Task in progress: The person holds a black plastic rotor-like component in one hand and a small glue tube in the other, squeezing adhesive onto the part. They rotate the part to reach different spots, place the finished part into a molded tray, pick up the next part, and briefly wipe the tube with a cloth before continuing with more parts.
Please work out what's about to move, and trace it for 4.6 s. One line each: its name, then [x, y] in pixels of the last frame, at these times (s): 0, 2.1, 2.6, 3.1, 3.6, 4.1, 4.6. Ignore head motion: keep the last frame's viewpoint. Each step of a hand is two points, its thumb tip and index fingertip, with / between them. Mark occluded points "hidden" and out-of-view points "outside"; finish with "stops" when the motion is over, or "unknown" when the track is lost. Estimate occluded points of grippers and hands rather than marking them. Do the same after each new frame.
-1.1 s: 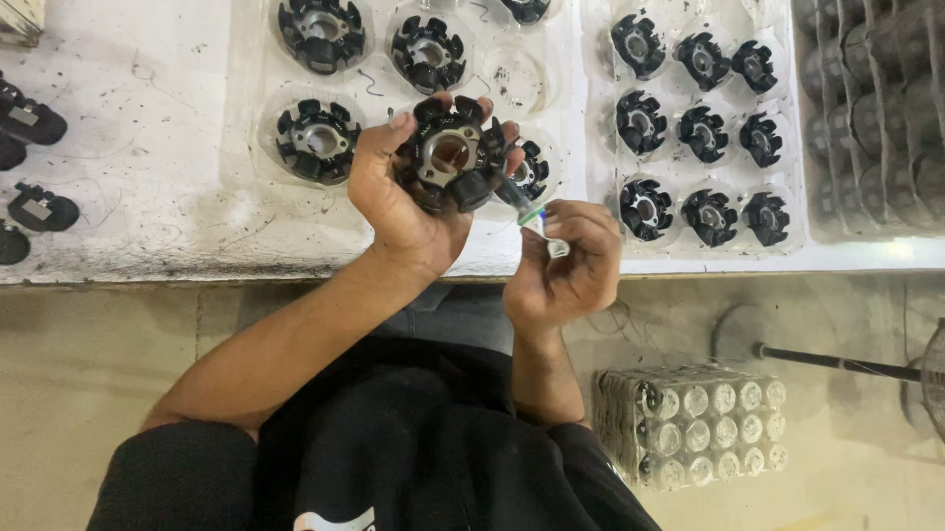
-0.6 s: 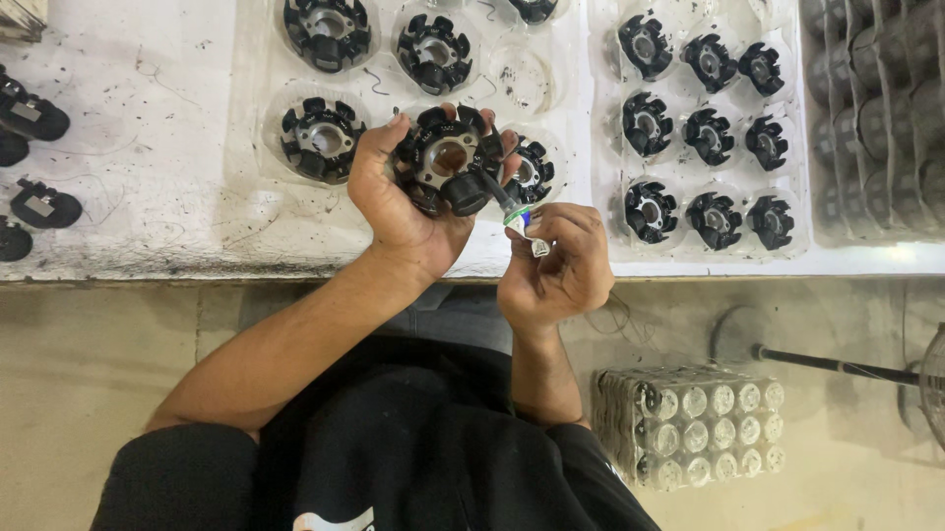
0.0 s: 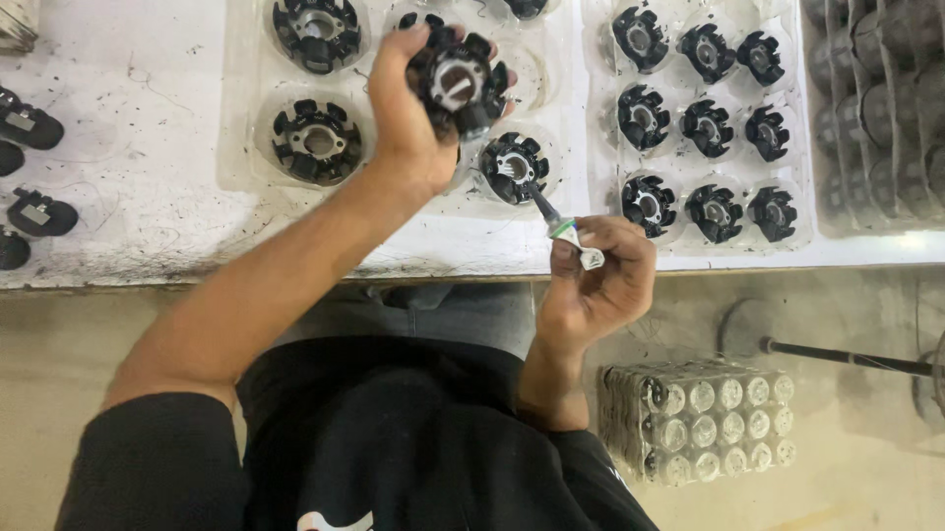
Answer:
small glue tube with nozzle: [565, 232] [568, 146] [551, 202] [522, 210] [496, 205] [462, 211] [451, 210]
black rotor-like part: [458, 84] [476, 99] stops
black rotor-like part: hidden hidden [303, 7] outside [311, 58] [350, 113] [370, 124]
right hand: [558, 232]/[589, 240] [572, 147]/[586, 147] [549, 206]/[570, 204] [515, 216]/[543, 208] [496, 208]/[520, 203] [454, 217]/[487, 220] [459, 213]/[473, 216]

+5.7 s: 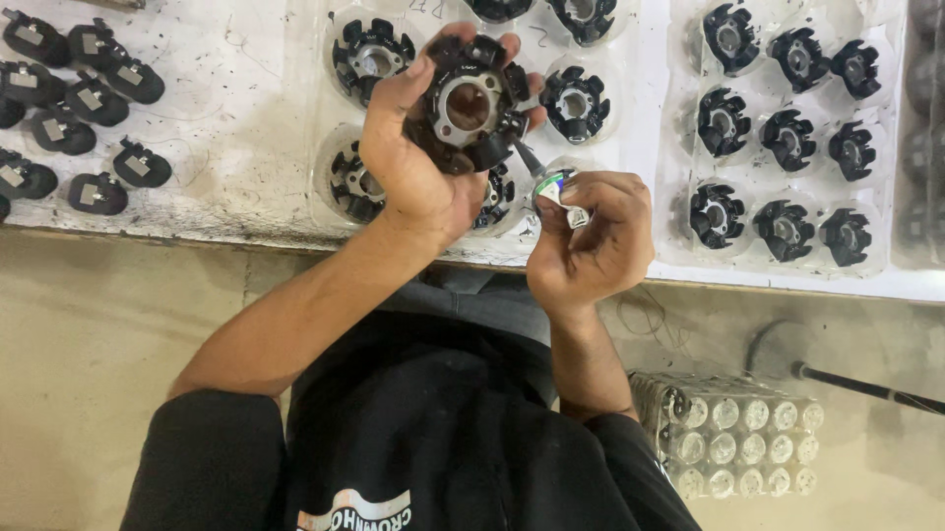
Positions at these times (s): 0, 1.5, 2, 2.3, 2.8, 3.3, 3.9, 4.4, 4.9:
small glue tube with nozzle: [551, 186] [578, 181] [574, 189] [575, 196] [574, 174] [559, 202] [551, 206] [544, 213] [564, 215]
black rotor-like part: [467, 105] hidden outside stops
black rotor-like part: hidden hidden hidden hidden [427, 28] [465, 123] [489, 143] [487, 148] [485, 134]
right hand: [546, 188]/[576, 196] [575, 192]/[606, 185] [561, 212]/[594, 203] [563, 216]/[595, 214] [564, 189]/[595, 183] [545, 219]/[588, 217] [544, 205]/[573, 214] [543, 210]/[566, 217] [560, 220]/[590, 218]

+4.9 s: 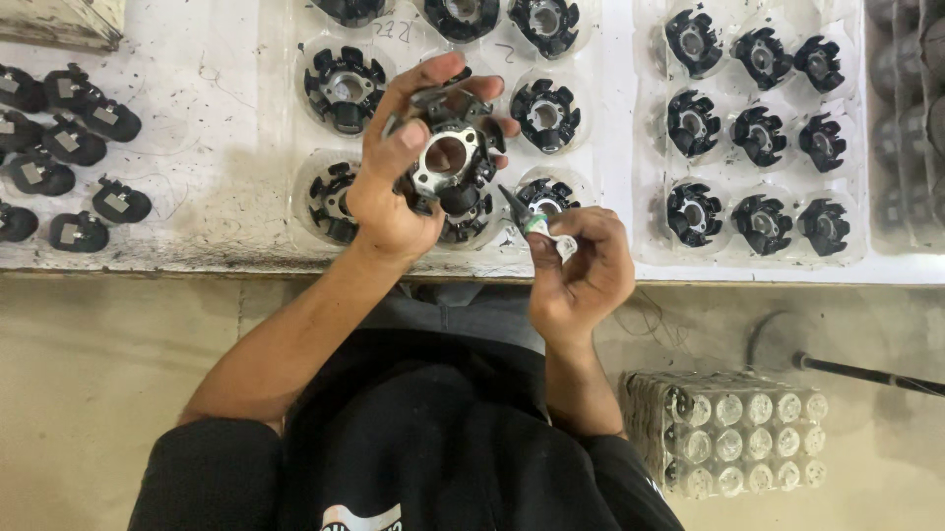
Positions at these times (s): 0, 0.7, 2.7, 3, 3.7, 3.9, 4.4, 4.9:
small glue tube with nozzle: [536, 224] [520, 258] [512, 284] [505, 283] [498, 286] [495, 287] [543, 238] [528, 247]
black rotor-like part: [446, 152] [466, 181] hidden hidden hidden hidden hidden hidden
black rotor-like part: [462, 12] [462, 12] [462, 12] [472, 10] [501, 61] [500, 82] [440, 121] [469, 162]
left hand: [412, 134]/[458, 74] [475, 213]/[498, 147] unknown
right hand: [533, 230]/[561, 227] [522, 262]/[540, 263] [507, 295]/[530, 290] [500, 294]/[523, 288] [490, 296]/[517, 292] [490, 299]/[514, 295] [546, 252]/[571, 240] [522, 252]/[558, 252]

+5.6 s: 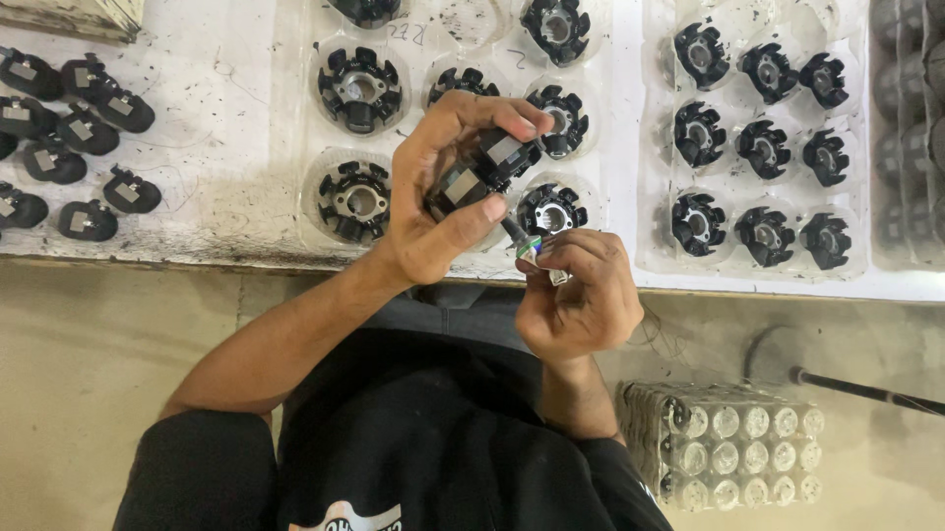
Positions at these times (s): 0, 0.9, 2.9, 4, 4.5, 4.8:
small glue tube with nozzle: [532, 249] [549, 247] [556, 268] [599, 281] [599, 251] [544, 241]
black rotor-like part: [483, 171] [468, 166] [508, 25] [474, 11] stops
black rotor-like part: hidden hidden hidden hidden [487, 94] [458, 148]
left hand: [498, 205]/[514, 138] [430, 143]/[480, 113] [507, 66]/[525, 43] unknown
right hand: [540, 254]/[552, 254] [542, 244]/[572, 252] [551, 274]/[574, 274] [594, 284]/[616, 293] [585, 248]/[619, 261] [534, 244]/[563, 250]

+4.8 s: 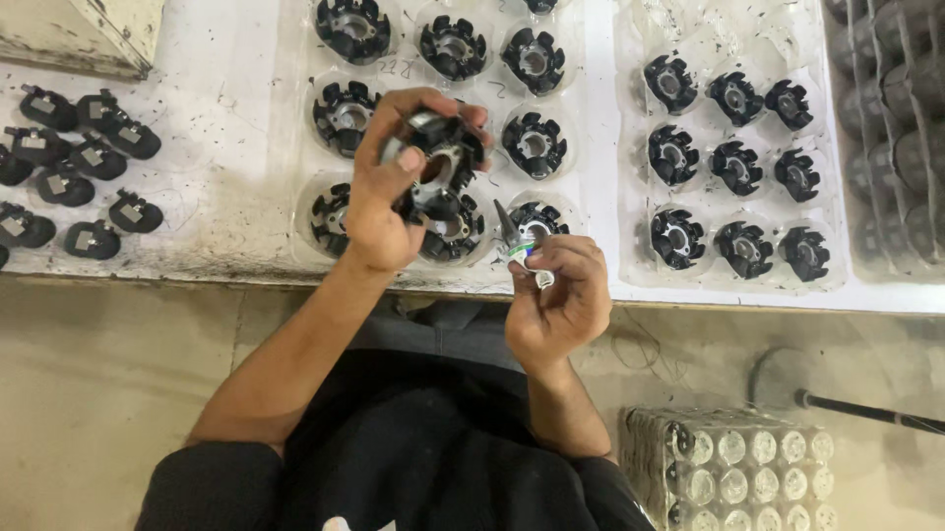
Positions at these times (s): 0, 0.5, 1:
small glue tube with nozzle: [523, 254] [509, 272] [509, 275]
black rotor-like part: [436, 165] [468, 195] [469, 196]
left hand: [414, 158]/[446, 108] [470, 217]/[495, 174] [470, 206]/[495, 171]
right hand: [514, 258]/[541, 261] [507, 276]/[529, 273] [517, 283]/[528, 277]

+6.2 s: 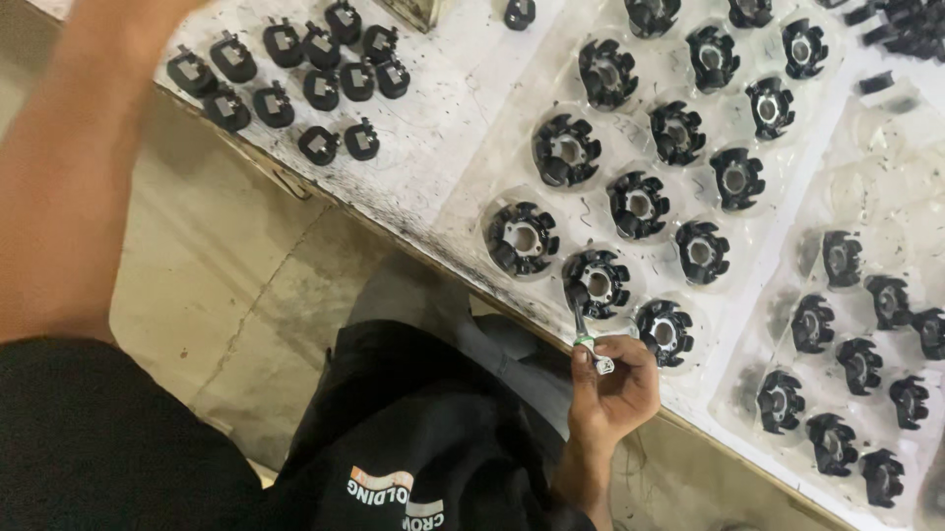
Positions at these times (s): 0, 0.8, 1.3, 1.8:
small glue tube with nozzle: [586, 344] [477, 214] [446, 211] [410, 160]
right hand: [581, 348]/[605, 352] [478, 229]/[506, 223] [440, 223]/[467, 213] [406, 176]/[436, 163]

